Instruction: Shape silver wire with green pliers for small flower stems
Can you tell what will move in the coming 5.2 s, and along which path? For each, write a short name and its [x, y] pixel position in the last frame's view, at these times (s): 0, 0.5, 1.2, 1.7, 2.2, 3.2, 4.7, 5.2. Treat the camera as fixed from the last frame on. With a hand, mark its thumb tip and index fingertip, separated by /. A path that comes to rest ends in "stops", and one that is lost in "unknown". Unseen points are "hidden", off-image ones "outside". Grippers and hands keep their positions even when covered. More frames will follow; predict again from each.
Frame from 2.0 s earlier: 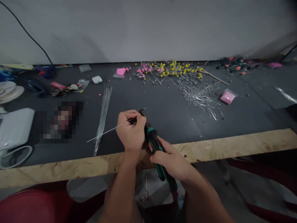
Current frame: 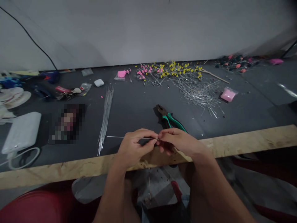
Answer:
silver wire with twisted end: [134, 138] [139, 134] [129, 125] [129, 138] [128, 141] [133, 132] [131, 133] [132, 127]
left hand: [153, 140]/[158, 138] [154, 137]/[157, 136] [153, 131]/[154, 129] [155, 132]/[156, 130] [154, 132]/[153, 132] [154, 129]/[152, 130] [156, 126]/[157, 127] [150, 125]/[150, 124]
right hand: [158, 137]/[158, 145] [155, 132]/[154, 140] [156, 130]/[151, 133] [160, 130]/[157, 130] [159, 131]/[160, 131] [160, 130]/[160, 126] [159, 125]/[159, 126] [161, 123]/[161, 124]

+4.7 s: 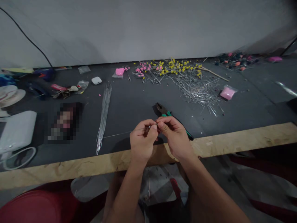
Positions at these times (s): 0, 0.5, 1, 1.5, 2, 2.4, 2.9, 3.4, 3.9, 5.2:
green and black pliers: [169, 116] [169, 116] [170, 121] [175, 127] [172, 147] [165, 149] [159, 138] [141, 132] [144, 131] [167, 124]
silver wire with twisted end: [130, 132] [131, 126] [130, 125] [122, 124] [123, 123] [126, 123] [125, 114] [108, 112] [110, 113] [124, 129]
left hand: [155, 125]/[156, 125] [149, 123]/[149, 122] [140, 122]/[139, 122] [137, 120]/[134, 120] [138, 118]/[135, 119] [142, 120]/[140, 120] [138, 120]/[139, 114] [154, 132]/[145, 129] [157, 131]/[149, 128] [143, 125]/[142, 124]
right hand: [158, 123]/[159, 125] [161, 121]/[160, 123] [171, 134]/[172, 123] [178, 136]/[174, 127] [180, 169]/[165, 144] [171, 171]/[158, 143] [162, 158]/[155, 147] [141, 147]/[141, 129] [142, 148]/[146, 128] [161, 131]/[161, 129]

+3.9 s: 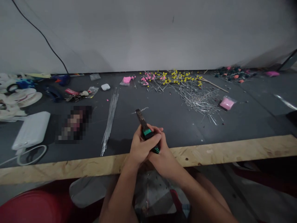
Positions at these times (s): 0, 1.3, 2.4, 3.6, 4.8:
green and black pliers: [148, 134] [170, 129] [170, 125] [174, 125] [160, 142]
silver wire with twisted end: [120, 116] [131, 131] [134, 132] [138, 129] [118, 131]
left hand: [161, 135]/[153, 132] [148, 129]/[147, 128] [158, 133]/[157, 131] [152, 126]/[153, 125] [139, 119]/[139, 118]
right hand: [146, 151]/[150, 132] [164, 136]/[163, 133] [161, 134]/[159, 131] [166, 131]/[165, 128] [161, 159]/[159, 155]

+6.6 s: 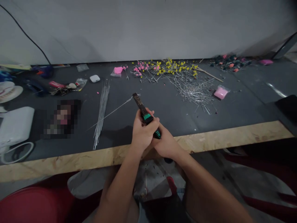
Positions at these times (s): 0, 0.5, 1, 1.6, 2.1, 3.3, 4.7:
green and black pliers: [149, 120] [155, 122] [152, 128] [150, 132] [148, 135] [148, 136] [149, 125]
silver wire with twisted end: [114, 111] [113, 113] [113, 121] [112, 118] [112, 119] [107, 122] [112, 111]
left hand: [158, 118]/[150, 113] [136, 109]/[137, 102] [127, 109]/[127, 109] [128, 110]/[127, 108] [129, 111]/[128, 110] [126, 110]/[126, 108] [141, 116]/[141, 108]
right hand: [148, 138]/[145, 122] [151, 136]/[155, 119] [151, 142]/[152, 142] [150, 152]/[147, 144] [152, 154]/[152, 149] [152, 157]/[152, 153] [151, 144]/[147, 139]

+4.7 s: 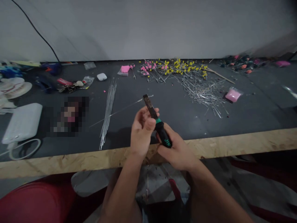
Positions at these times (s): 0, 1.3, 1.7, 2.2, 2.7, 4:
green and black pliers: [160, 126] [161, 129] [160, 136] [162, 133] [172, 113] [175, 110]
silver wire with twisted end: [122, 110] [119, 121] [116, 136] [111, 124] [134, 119] [131, 124]
left hand: [153, 117]/[151, 108] [141, 116]/[136, 107] [140, 117]/[136, 113] [134, 112]/[132, 111] [157, 122]/[155, 121] [160, 123]/[156, 121]
right hand: [161, 146]/[158, 142] [159, 147]/[158, 130] [162, 153]/[163, 152] [164, 150]/[168, 152] [163, 125]/[161, 122] [162, 120]/[162, 120]

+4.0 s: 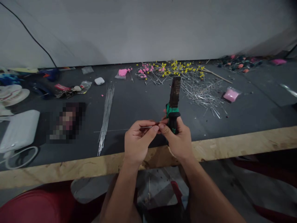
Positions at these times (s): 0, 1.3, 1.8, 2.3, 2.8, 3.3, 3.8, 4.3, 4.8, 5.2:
green and black pliers: [173, 113] [176, 113] [170, 119] [172, 121] [170, 119] [171, 119] stops
silver wire with twisted end: [129, 129] [128, 127] [120, 125] [135, 131] [138, 129] [135, 139] [131, 138] [133, 141] [135, 145] [137, 148]
left hand: [158, 128]/[154, 125] [157, 126]/[156, 122] [141, 120]/[140, 119] [156, 130]/[157, 128] [158, 132]/[158, 128] [157, 135]/[159, 134] [158, 133]/[159, 131] [159, 136]/[161, 133] stops
right hand: [160, 124]/[160, 124] [163, 123]/[163, 121] [162, 128]/[162, 129] [165, 132]/[164, 126] [160, 134]/[162, 132] [160, 133]/[162, 132] [163, 133]/[163, 130] [163, 134]/[164, 132] [163, 133]/[165, 131] [163, 130]/[164, 130]

